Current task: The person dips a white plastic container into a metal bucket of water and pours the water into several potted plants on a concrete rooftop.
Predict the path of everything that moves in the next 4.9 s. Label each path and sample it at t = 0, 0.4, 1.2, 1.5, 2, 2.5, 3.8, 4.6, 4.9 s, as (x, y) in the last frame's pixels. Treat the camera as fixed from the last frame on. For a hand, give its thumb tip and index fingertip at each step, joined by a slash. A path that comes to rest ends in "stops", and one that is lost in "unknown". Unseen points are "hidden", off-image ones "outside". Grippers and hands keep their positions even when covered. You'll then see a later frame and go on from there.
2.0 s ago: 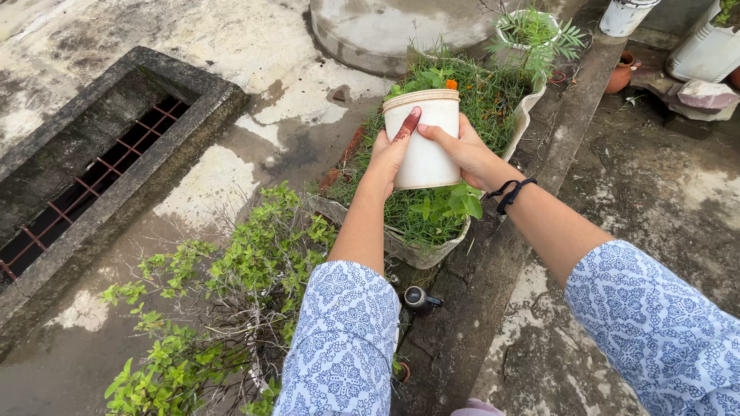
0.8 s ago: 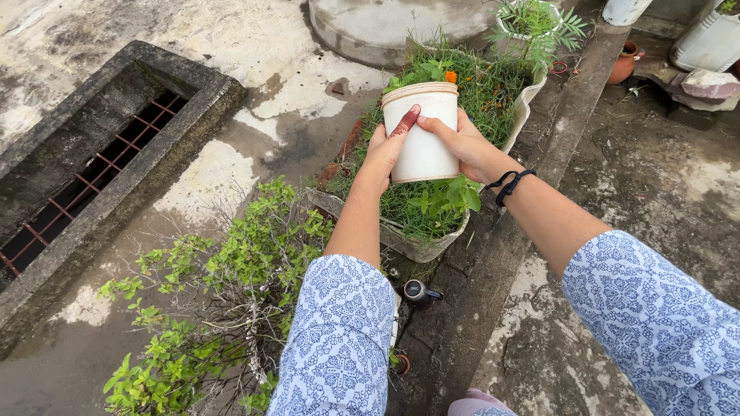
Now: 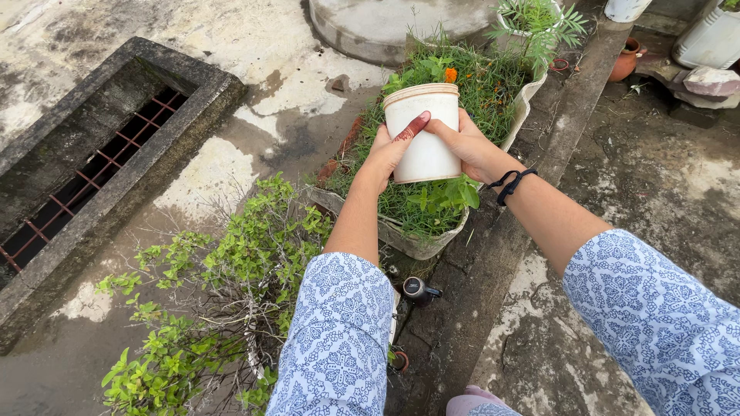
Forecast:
white plastic container: (423, 133) (424, 136) (425, 137) (431, 131) (443, 131) (437, 132) (422, 134) (427, 117) (434, 114)
left hand: (427, 117)/(400, 123) (428, 120)/(403, 125) (428, 119)/(393, 130) (386, 106)/(399, 119) (413, 117)/(417, 123) (412, 110)/(404, 123) (398, 109)/(390, 122) (395, 100)/(389, 114) (408, 92)/(403, 116)
right hand: (427, 122)/(439, 111) (427, 124)/(438, 114) (428, 130)/(439, 111) (429, 122)/(444, 101) (444, 125)/(459, 104) (437, 123)/(443, 111) (420, 124)/(428, 106) (432, 105)/(421, 93) (444, 98)/(434, 90)

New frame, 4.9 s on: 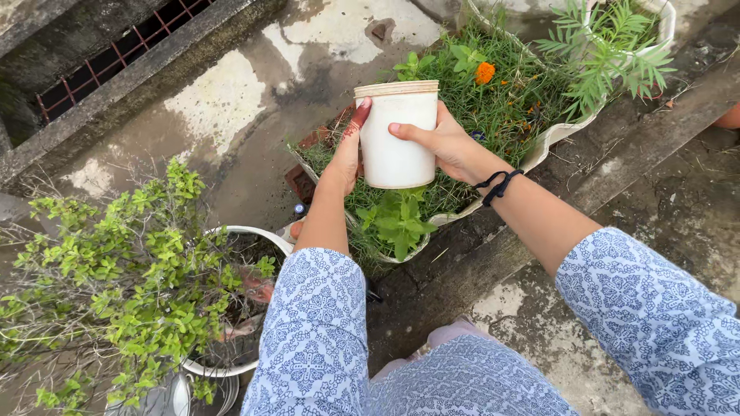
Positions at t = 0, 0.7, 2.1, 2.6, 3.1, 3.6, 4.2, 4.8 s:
white plastic container: (397, 134) (432, 139) (420, 142) stops
left hand: (366, 102)/(377, 116) (416, 109)/(405, 103) (411, 108)/(411, 114) stops
right hand: (395, 129)/(407, 103) (427, 134)/(453, 115) (419, 132)/(442, 126) (422, 132)/(444, 126) (424, 132)/(448, 126) (422, 132)/(448, 126) (420, 129)/(440, 122) (421, 130)/(441, 122)

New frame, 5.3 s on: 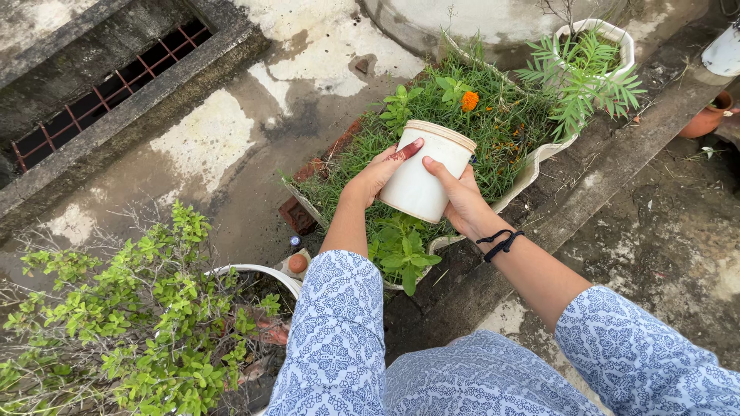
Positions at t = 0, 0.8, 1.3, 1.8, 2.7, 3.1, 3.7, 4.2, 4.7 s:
white plastic container: (427, 171) (418, 172) (415, 172) (412, 174) stops
left hand: (419, 142)/(410, 149) (409, 142)/(401, 151) (404, 143)/(396, 150) (401, 145)/(395, 154) stops
right hand: (429, 162)/(441, 155) (420, 161)/(434, 154) (416, 161)/(427, 153) (413, 162)/(424, 154) stops

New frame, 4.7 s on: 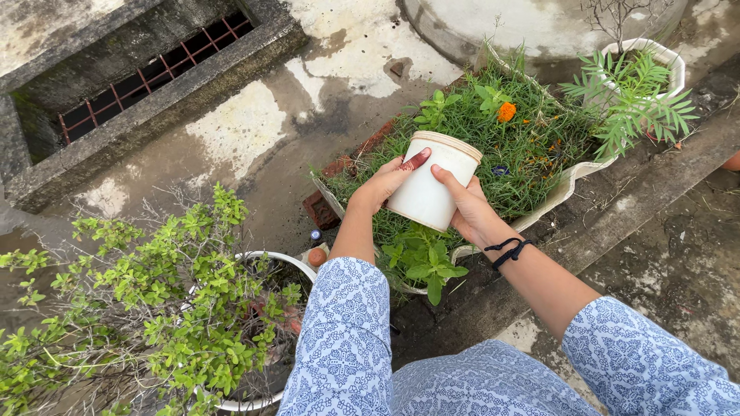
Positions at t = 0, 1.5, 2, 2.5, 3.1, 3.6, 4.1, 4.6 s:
white plastic container: (432, 180) (412, 184) (426, 179) (434, 178) (445, 179) (449, 179) stops
left hand: (425, 152)/(416, 162) (403, 157)/(399, 169) (417, 152)/(409, 160) (426, 152)/(418, 159) (436, 152)/(428, 160) (442, 152)/(433, 160) stops
right hand: (436, 170)/(444, 164) (416, 172)/(420, 171) (431, 166)/(430, 161) (440, 166)/(447, 164) (451, 165)/(453, 163) (456, 165)/(454, 163) (458, 165)/(457, 165) (461, 163)/(461, 166)

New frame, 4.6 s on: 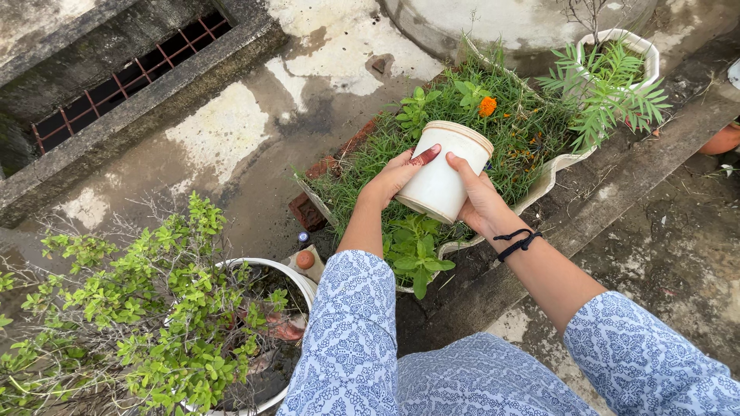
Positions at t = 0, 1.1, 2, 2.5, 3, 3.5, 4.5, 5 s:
white plastic container: (444, 171) (450, 168) (468, 158) (473, 158) (474, 155) (470, 158) (437, 166) (430, 171)
left hand: (436, 148)/(423, 154) (442, 149)/(422, 150) (458, 144)/(433, 143) (462, 146)/(433, 145) (463, 141)/(445, 142) (458, 145)/(431, 144) (424, 153)/(399, 151) (418, 158)/(398, 155)
right hand: (452, 156)/(452, 159) (458, 152)/(455, 154) (478, 140)/(471, 145) (485, 140)/(472, 147) (487, 136)/(473, 142) (484, 139)/(470, 145) (447, 147)/(434, 154) (441, 150)/(429, 159)

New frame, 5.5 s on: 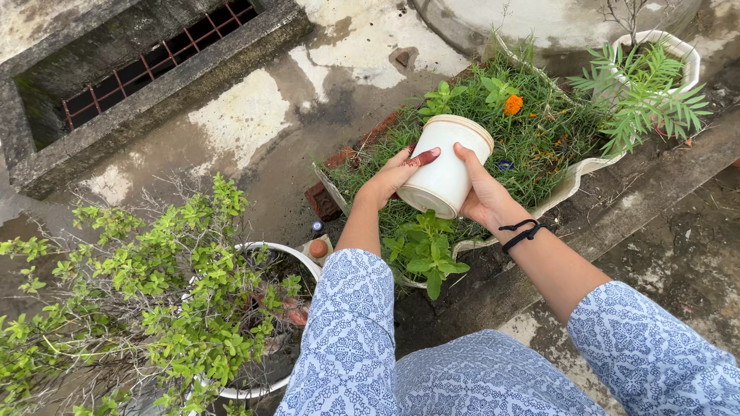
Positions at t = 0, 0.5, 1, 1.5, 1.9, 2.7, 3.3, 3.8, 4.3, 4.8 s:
white plastic container: (445, 166) (445, 166) (451, 158) (464, 150) (486, 138) (471, 109) (379, 52) outside outside outside
left hand: (434, 153)/(412, 149) (433, 151)/(411, 152) (431, 138)/(426, 143) (433, 131)/(427, 134) (446, 117)/(448, 125) (421, 102)/(425, 108) (314, 49)/(329, 45) outside unknown
right hand: (459, 146)/(446, 154) (460, 141)/(446, 155) (474, 132)/(449, 148) (493, 123)/(465, 137) (529, 113)/(485, 130) (522, 82)/(464, 97) (399, 57)/(435, 2) outside unknown

